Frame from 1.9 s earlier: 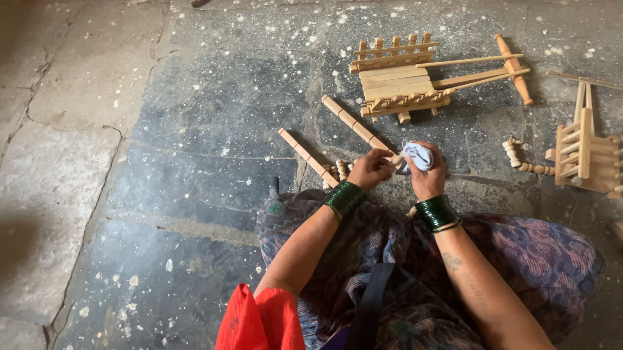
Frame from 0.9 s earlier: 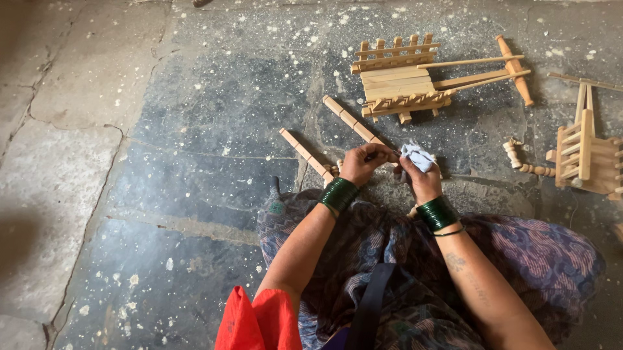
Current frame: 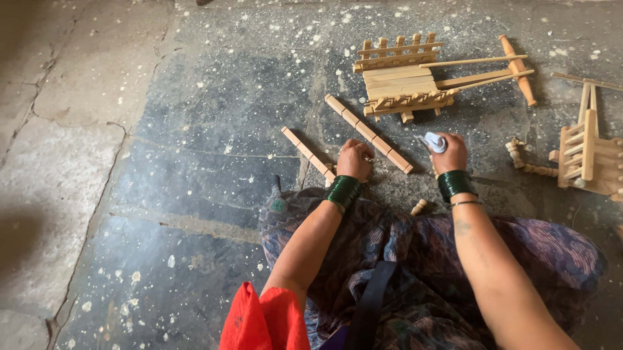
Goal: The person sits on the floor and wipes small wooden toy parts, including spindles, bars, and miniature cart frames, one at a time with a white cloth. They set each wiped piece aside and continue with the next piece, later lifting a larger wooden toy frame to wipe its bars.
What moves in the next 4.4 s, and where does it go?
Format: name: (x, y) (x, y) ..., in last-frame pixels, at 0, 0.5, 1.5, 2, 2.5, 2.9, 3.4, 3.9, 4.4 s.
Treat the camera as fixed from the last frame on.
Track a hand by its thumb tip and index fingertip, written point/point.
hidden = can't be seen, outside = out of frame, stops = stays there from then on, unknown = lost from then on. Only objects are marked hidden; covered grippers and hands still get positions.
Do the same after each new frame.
white cloth: (434, 142) (433, 161) (403, 156) stops
small turned wooden spindle: hidden hidden (384, 168) (380, 163) (380, 157) stops
left hand: (363, 157)/(372, 154) (368, 159)/(369, 160) (395, 181)/(386, 143) (392, 171)/(378, 132) (396, 164)/(377, 133) (394, 166)/(376, 135) (390, 162)/(372, 134) stops
right hand: (427, 143)/(432, 132) (428, 154)/(435, 149) (390, 162)/(384, 153) (395, 157)/(386, 151) (399, 157)/(395, 153) (404, 156)/(402, 151) (400, 158)/(397, 150) (399, 159)/(397, 153) (402, 159)/(397, 156)

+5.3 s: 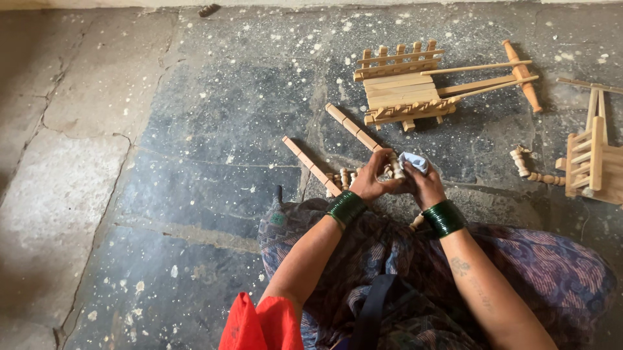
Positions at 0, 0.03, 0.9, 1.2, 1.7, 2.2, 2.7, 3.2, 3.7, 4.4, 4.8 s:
white cloth: (413, 162) (411, 162) (413, 172) (415, 166) (417, 165) (415, 165) (402, 175) (407, 169) (414, 169) (418, 201) (421, 204)
small turned wooden spindle: (395, 168) (391, 167) (395, 160) (421, 172) (424, 171) (417, 171) (395, 170) (402, 165) (397, 166) (373, 155) (367, 155)
left hand: (401, 187)/(391, 150) (401, 184)/(389, 149) (401, 185)/(384, 149) (406, 198)/(393, 161) (405, 201)/(397, 161) (403, 198)/(395, 159) (396, 189)/(383, 151) (398, 187)/(387, 152) (396, 186)/(379, 152) (379, 163)/(362, 137) (374, 160)/(361, 134)
right hand: (407, 165)/(405, 157) (407, 166)/(405, 157) (405, 176)/(403, 167) (407, 167)/(409, 159) (408, 165)/(410, 155) (407, 168)/(409, 157) (398, 184)/(393, 169) (400, 172)/(399, 161) (409, 170)/(410, 160) (413, 209)/(431, 186) (409, 214)/(433, 193)

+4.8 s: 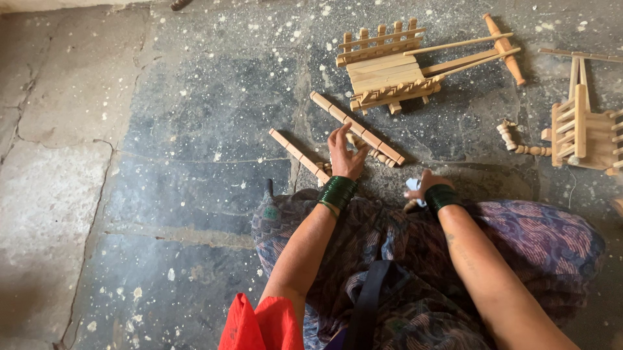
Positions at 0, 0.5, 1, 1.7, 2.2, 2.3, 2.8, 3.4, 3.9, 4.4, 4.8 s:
white cloth: (414, 186) (406, 181) (403, 156) (441, 142) (452, 136) (451, 137) (404, 145) (394, 151) (392, 154) (393, 149) (400, 145)
small turned wooden spindle: (353, 140) (337, 141) (143, 6) stops
small turned wooden spindle: (410, 205) (411, 200) (387, 169) (386, 149) (353, 145) (355, 146) (383, 155) (376, 151) (378, 157) (382, 161) (386, 162)
left hand: (363, 146)/(349, 121) (379, 156)/(359, 126) (395, 186)/(391, 155) (383, 169)/(385, 129) (358, 143)/(350, 127) (360, 144)/(352, 128) (392, 167)/(376, 137) (388, 161)/(372, 131) (390, 172)/(376, 135) (393, 175)/(379, 139) (396, 179)/(388, 145)
right hand: (403, 196)/(424, 175) (401, 193)/(411, 174) (391, 162)/(390, 151) (443, 132)/(435, 120) (456, 124)/(454, 112) (454, 124)/(453, 112) (392, 148)/(393, 145) (391, 159)/(389, 146) (386, 160)/(387, 149) (389, 156)/(392, 143) (394, 149)/(399, 138)

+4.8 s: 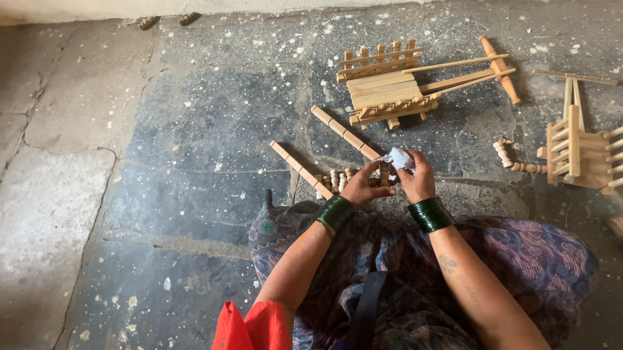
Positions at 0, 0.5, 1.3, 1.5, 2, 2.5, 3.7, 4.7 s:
white cloth: (399, 159) (400, 158) (394, 168) (388, 174) (385, 177) (397, 164) (401, 164) (405, 159)
small turned wooden spindle: (384, 176) (384, 175) (378, 160) (376, 160) (375, 161) (379, 163) (378, 159) (383, 167)
left hand: (394, 193)/(386, 158) (391, 193)/(384, 158) (379, 180)/(371, 147) (372, 178)/(372, 141) (369, 176)/(372, 139) (391, 179)/(377, 139) (389, 169)/(371, 144) (391, 180)/(375, 152)
right hand: (393, 163)/(398, 152) (394, 163)/(400, 152) (390, 173)/(392, 161) (386, 176)/(382, 165) (384, 179)/(377, 167) (391, 170)/(391, 159) (393, 167)/(391, 159) (395, 167)/(396, 155)

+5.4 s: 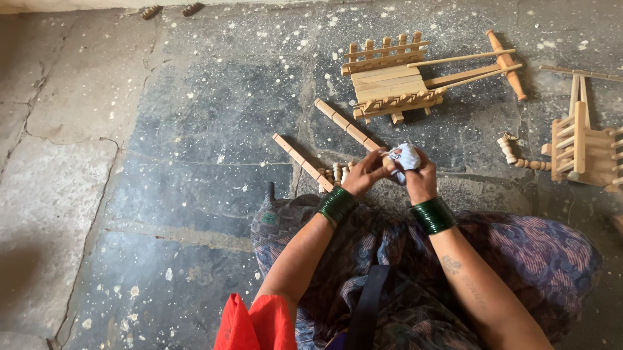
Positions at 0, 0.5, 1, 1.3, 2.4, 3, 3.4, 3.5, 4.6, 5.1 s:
white cloth: (405, 158) (406, 156) (405, 157) (408, 156) (399, 157) (397, 155) (397, 159) (397, 159) (500, 153) (494, 156)
small turned wooden spindle: (388, 163) (387, 161) (388, 161) (388, 164) (386, 160) (388, 163) (390, 171) (390, 171) (355, 172) (359, 176)
small pale turned wooden spindle: (507, 151) (507, 151) (507, 151) (507, 151) (507, 151) (507, 151) (507, 151) (507, 151) (507, 151) (489, 146)
left hand: (391, 169)/(383, 147) (393, 168)/(379, 142) (390, 164)/(381, 147) (396, 177)/(382, 150) (392, 169)/(383, 147) (397, 177)/(380, 146) (396, 186)/(385, 151) (395, 186)/(384, 151) (366, 189)/(371, 179) (368, 189)/(375, 179)
right hand: (399, 160)/(399, 151) (401, 160)/(401, 149) (398, 159)/(399, 149) (399, 160)/(402, 149) (399, 166)/(392, 153) (399, 162)/(397, 152) (398, 163)/(395, 155) (397, 163)/(394, 156) (495, 163)/(514, 137) (487, 150)/(502, 147)

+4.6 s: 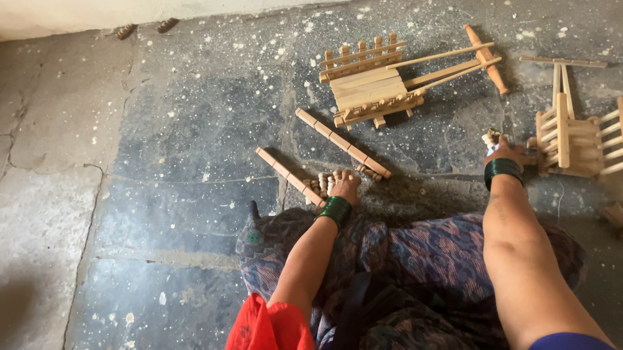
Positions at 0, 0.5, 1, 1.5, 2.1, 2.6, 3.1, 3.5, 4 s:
white cloth: (490, 146) (483, 149) (439, 158) (399, 166) (407, 186) (410, 184) (397, 165) (390, 163) (384, 141)
small pale turned wooden spindle: (489, 139) (475, 143) (430, 140) (394, 140) (386, 158) (401, 164) (400, 182) (400, 197) (399, 218)
small turned wooden spindle: (527, 159) (517, 163) (453, 164) (377, 166) (377, 179) (365, 169) (375, 169) (370, 169) (357, 152)
left hand: (358, 192)/(363, 181) (360, 192)/(366, 181) (373, 206)/(378, 178) (385, 159)/(383, 149) (383, 160)/(387, 157) (388, 168)/(369, 146) (396, 174)/(377, 147) (387, 171)/(370, 139) (375, 165)/(366, 122)
right hand: (485, 156)/(502, 129) (476, 144)/(491, 140) (426, 147)/(438, 141) (399, 144)/(388, 148) (397, 164)/(389, 169) (398, 168)/(409, 160) (389, 155)/(389, 151) (387, 167)/(380, 149) (379, 145)/(380, 136)

